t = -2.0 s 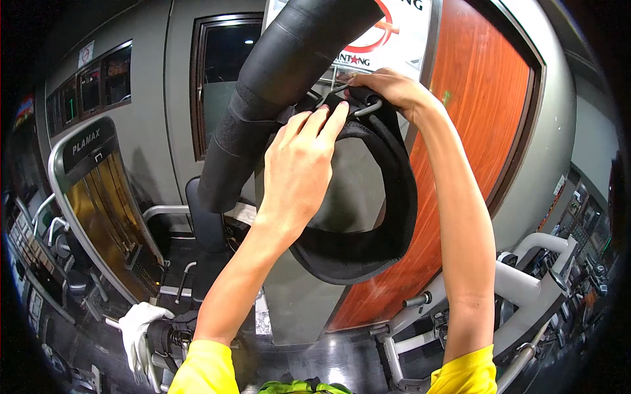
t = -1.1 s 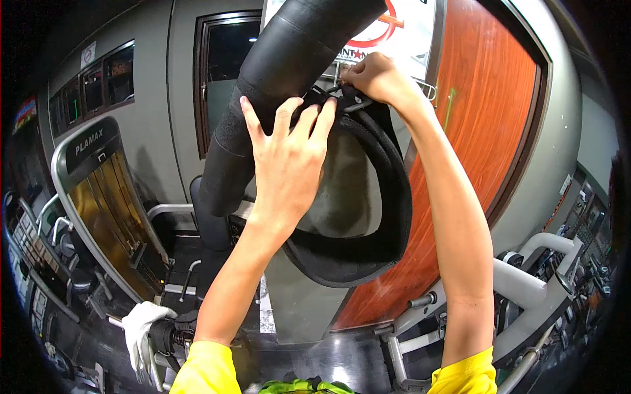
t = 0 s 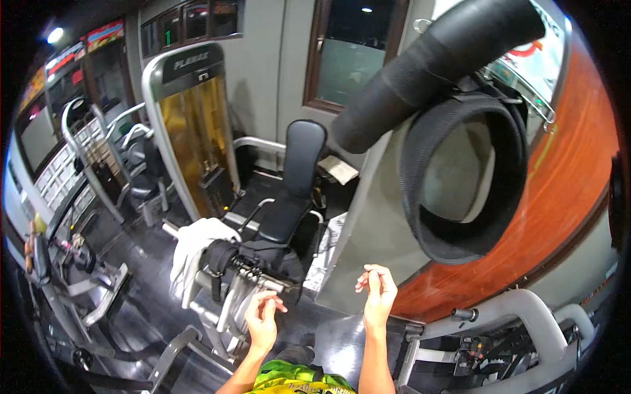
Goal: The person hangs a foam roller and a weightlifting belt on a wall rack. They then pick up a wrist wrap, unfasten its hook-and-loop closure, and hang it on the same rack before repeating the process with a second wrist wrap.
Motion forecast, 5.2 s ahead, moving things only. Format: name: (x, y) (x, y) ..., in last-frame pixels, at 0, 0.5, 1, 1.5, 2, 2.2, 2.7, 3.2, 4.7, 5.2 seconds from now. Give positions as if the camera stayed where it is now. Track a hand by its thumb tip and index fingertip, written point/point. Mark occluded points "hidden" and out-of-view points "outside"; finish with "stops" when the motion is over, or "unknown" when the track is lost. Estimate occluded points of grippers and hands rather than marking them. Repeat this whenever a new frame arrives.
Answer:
black wrist wrap with metal hook: (274, 273) (274, 273) (274, 273) (270, 260) (271, 260) (269, 260) (269, 263) (264, 262) (346, 234) (389, 247)
left hand: (273, 300)/(276, 294) (225, 314)/(226, 308) (234, 296)/(236, 292) (238, 266)/(235, 259) (233, 261)/(231, 258) (230, 259)/(230, 257) (233, 263)/(237, 266) (236, 267)/(239, 263) (290, 288)/(301, 272) (287, 290)/(298, 278)
right hand: (373, 272)/(366, 268) (283, 293)/(279, 287) (266, 270)/(266, 265) (255, 260)/(260, 257) (256, 261)/(259, 260) (256, 259)/(258, 260) (260, 265)/(258, 266) (266, 258)/(263, 261) (357, 245)/(354, 243) (397, 269)/(393, 270)

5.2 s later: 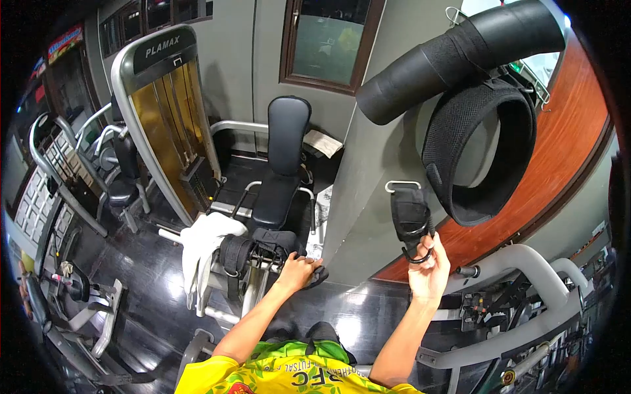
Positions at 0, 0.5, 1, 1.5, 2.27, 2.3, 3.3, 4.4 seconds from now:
black wrist wrap with metal hook: (411, 217) (372, 242) (351, 253) (340, 261) (366, 313) (370, 314) (375, 320) (364, 324)
left hand: (311, 274)/(320, 260) (343, 261)/(345, 236) (318, 221)/(352, 224) (302, 228)/(323, 219) (319, 286)/(335, 298) (323, 294)/(337, 306) (372, 302)/(371, 308) (362, 304)/(360, 310)
right hand: (439, 236)/(436, 238) (410, 248)/(406, 249) (387, 265)/(383, 255) (381, 316)/(381, 291) (430, 327)/(435, 302) (428, 330)/(436, 301) (388, 319)/(384, 304) (368, 321)/(368, 314)

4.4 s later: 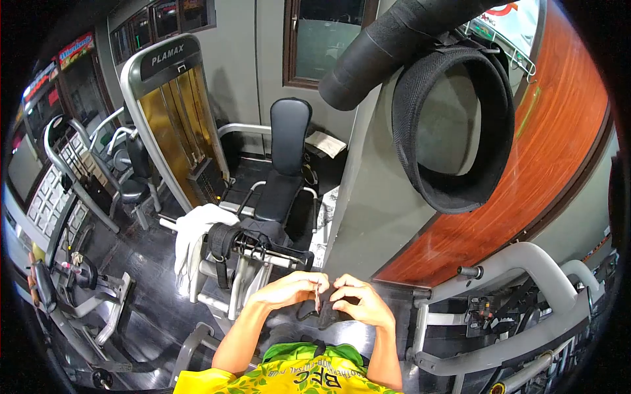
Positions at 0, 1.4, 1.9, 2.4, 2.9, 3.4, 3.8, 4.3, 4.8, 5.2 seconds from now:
black wrist wrap with metal hook: (324, 310) (351, 288) (341, 297) (342, 297) (343, 298) (340, 297) (346, 302) (346, 301) (324, 302) (328, 297)
left hand: (319, 287)/(319, 294) (330, 289)/(314, 288) (327, 299)/(322, 291) (321, 298)/(326, 290) (323, 298)/(334, 289) (322, 303)/(338, 295) (326, 304)/(339, 297) (323, 302)/(336, 297) (302, 277)/(298, 271) (308, 281)/(307, 275)
right hand: (332, 308)/(333, 301) (384, 281)/(386, 279) (347, 288)/(349, 286) (347, 289)/(351, 286) (349, 288)/(352, 285) (342, 284)/(341, 274) (344, 276)/(344, 274) (334, 264)/(337, 261) (334, 244)/(336, 246) (344, 236)/(344, 239)

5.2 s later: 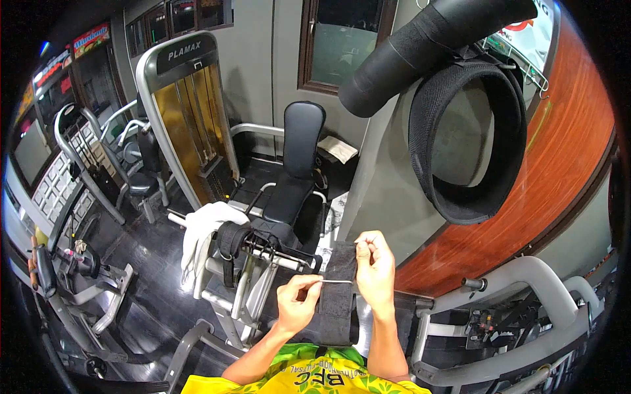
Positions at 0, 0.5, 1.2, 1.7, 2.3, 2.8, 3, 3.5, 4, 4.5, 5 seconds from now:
black wrist wrap with metal hook: (338, 300) (333, 305) (317, 290) (309, 284) (283, 276) (297, 265) (295, 265) (342, 279) (421, 269) (566, 184) (554, 128)
left hand: (318, 284)/(318, 278) (316, 293)/(316, 287) (298, 275)/(298, 269) (300, 266)/(294, 257) (273, 264)/(283, 264) (294, 254)/(307, 248) (295, 247)/(313, 238) (341, 259)/(341, 253) (435, 239)/(431, 234) (562, 171)/(565, 149) (550, 124)/(546, 101)
right hand: (358, 240)/(357, 244) (372, 215)/(369, 219) (351, 272)/(354, 275) (321, 321)/(323, 317) (323, 316)/(329, 280) (317, 326)/(342, 278) (329, 328)/(338, 286) (346, 270)/(357, 254) (441, 250)/(445, 242) (573, 160)/(571, 154) (553, 104)/(551, 98)

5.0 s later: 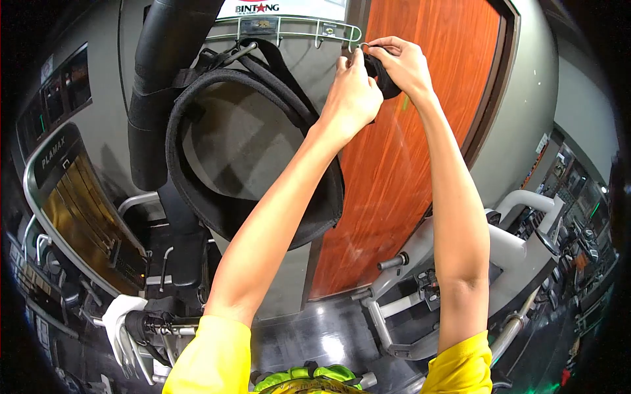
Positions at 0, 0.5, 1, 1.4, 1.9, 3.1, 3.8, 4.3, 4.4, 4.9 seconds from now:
black wrist wrap with metal hook: (381, 77) (362, 77) stops
black wrist wrap with metal hook: (168, 312) (168, 312) (168, 312) (168, 312) (168, 312) (160, 311) (159, 312) (153, 304) (153, 301) (157, 295)
left hand: (367, 76)/(355, 51) (356, 96)/(351, 64) (346, 181)/(362, 158) (214, 312)/(219, 307) (173, 353)/(172, 347) (149, 328)/(147, 327) (143, 324)/(142, 317) (128, 315)/(127, 307) (125, 311)/(124, 303) (129, 302)/(129, 298)
right hand: (372, 49)/(371, 44) (358, 60)/(357, 54) (407, 122)/(400, 115) (298, 262)/(292, 271) (198, 314)/(198, 317) (167, 324)/(171, 318) (169, 325)/(171, 318) (170, 324)/(172, 316) (171, 323)/(172, 315) (177, 317)/(177, 311)

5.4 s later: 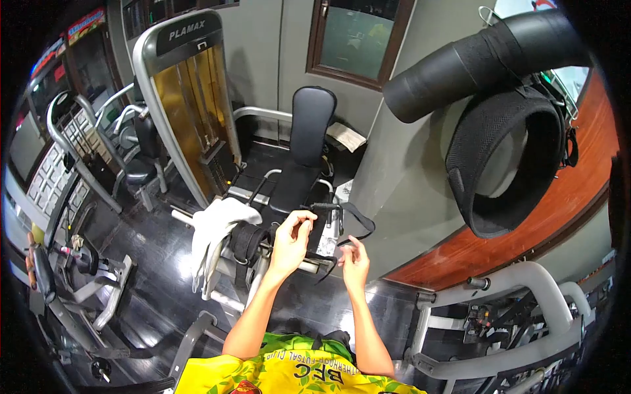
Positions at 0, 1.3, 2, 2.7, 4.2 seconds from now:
black wrist wrap with metal hook: (330, 225) (353, 284) (343, 265) (333, 276) (366, 284)
left hand: (310, 223)/(315, 218) (319, 270)/(322, 266) (348, 284)/(342, 254) (300, 241)/(305, 237) (314, 243)/(332, 241)
right hand: (345, 247)/(347, 238) (358, 288)/(355, 278) (347, 290)/(348, 277) (377, 323)/(376, 311) (432, 349)/(436, 331)

